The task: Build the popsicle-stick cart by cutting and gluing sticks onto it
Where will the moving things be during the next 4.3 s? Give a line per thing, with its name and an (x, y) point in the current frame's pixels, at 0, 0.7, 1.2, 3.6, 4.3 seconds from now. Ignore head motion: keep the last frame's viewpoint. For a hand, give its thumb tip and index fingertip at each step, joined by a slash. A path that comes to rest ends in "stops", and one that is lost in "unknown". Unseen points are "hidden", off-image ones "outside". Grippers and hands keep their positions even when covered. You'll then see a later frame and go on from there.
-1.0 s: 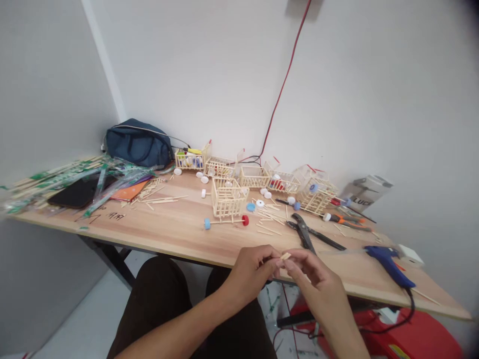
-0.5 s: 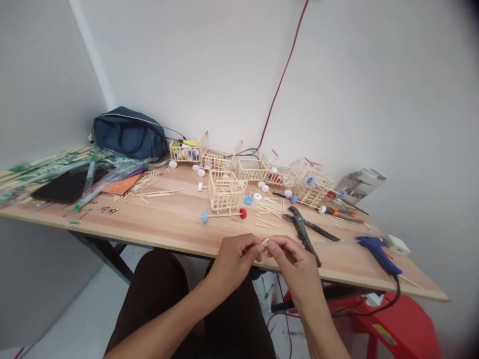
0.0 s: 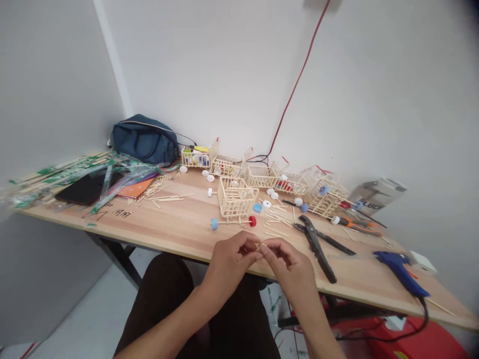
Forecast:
blue hot glue gun: (398, 269) (398, 269) (398, 269) (398, 269) (419, 266)
short wooden stick: (260, 244) (266, 201) (235, 186) (230, 222) (229, 222)
short wooden stick: (259, 245) (200, 208) hidden (199, 211) (199, 211)
left hand: (261, 252)/(260, 244) (202, 211)/(208, 209) (198, 209)/(202, 214) (232, 226)/(230, 226) (233, 226)/(229, 226)
right hand: (262, 247)/(261, 251) (270, 203)/(268, 205) (241, 190)/(237, 190) (431, 261)/(414, 244) (414, 271)/(431, 269)

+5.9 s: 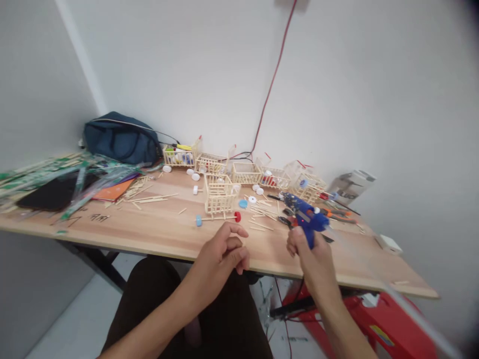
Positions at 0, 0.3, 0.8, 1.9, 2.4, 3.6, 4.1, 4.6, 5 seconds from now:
blue hot glue gun: (307, 216) (288, 205) (248, 196) stops
short wooden stick: hidden (187, 189) (193, 174) (193, 177) stops
left hand: (247, 246)/(246, 243) (186, 189)/(183, 191) (192, 169)/(190, 170) (191, 177)/(190, 177) stops
right hand: (297, 226)/(289, 230) (281, 214)/(266, 216) (238, 204)/(242, 223) (236, 203)/(241, 221) (237, 204)/(243, 222) stops

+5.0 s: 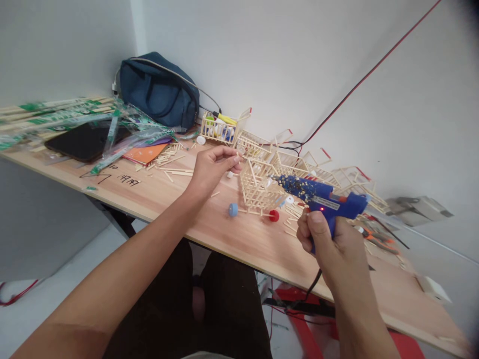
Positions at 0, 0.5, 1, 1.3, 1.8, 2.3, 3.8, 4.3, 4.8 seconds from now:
blue hot glue gun: (326, 201) (346, 213) (340, 215) (340, 215) (337, 215) (337, 214) (338, 214) (334, 202) (335, 204)
short wooden stick: (243, 159) (241, 156) (265, 163) (273, 166) (272, 169) (274, 169) (283, 170) stops
left hand: (244, 157)/(241, 158) (245, 157)/(240, 156) (269, 160)/(263, 160) (275, 163)/(270, 164) (273, 167)/(274, 171) (274, 169)/(274, 172) (285, 173)/(286, 176) stops
right hand: (310, 211)/(306, 234) (356, 224)/(318, 224) (354, 225)/(323, 221) (353, 226)/(321, 222) (351, 225)/(319, 224) (350, 225)/(318, 224) (348, 225)/(318, 223) (335, 201)/(311, 197) (337, 204)/(311, 199)

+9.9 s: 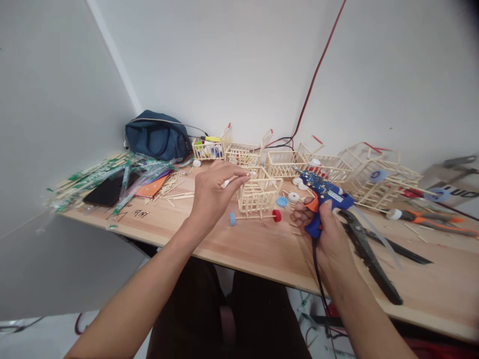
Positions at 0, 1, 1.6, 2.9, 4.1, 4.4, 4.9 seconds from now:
blue hot glue gun: (323, 195) (324, 196) (323, 195) (323, 195) (316, 203) stops
right hand: (327, 199)/(306, 202) (328, 199)/(306, 202) (327, 200)/(306, 202) (326, 199)/(305, 202) (306, 211)/(290, 210) stops

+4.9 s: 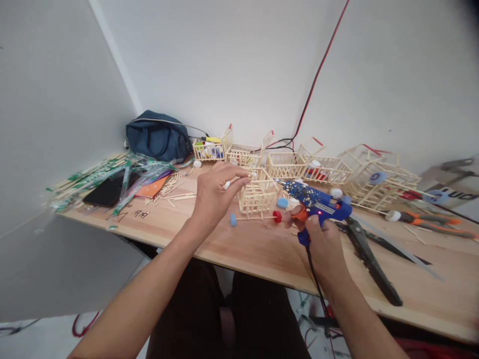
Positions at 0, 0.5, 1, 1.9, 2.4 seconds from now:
blue hot glue gun: (316, 204) (316, 204) (317, 204) (325, 206) (330, 206)
left hand: (251, 179)/(251, 181) (251, 179)/(253, 176) (239, 172)/(240, 165) (225, 219)/(239, 212) (196, 228)/(214, 218)
right hand: (306, 212)/(292, 214) (306, 213)/(292, 214) (307, 212)/(292, 213) (315, 214)/(298, 213) (322, 215)/(300, 214)

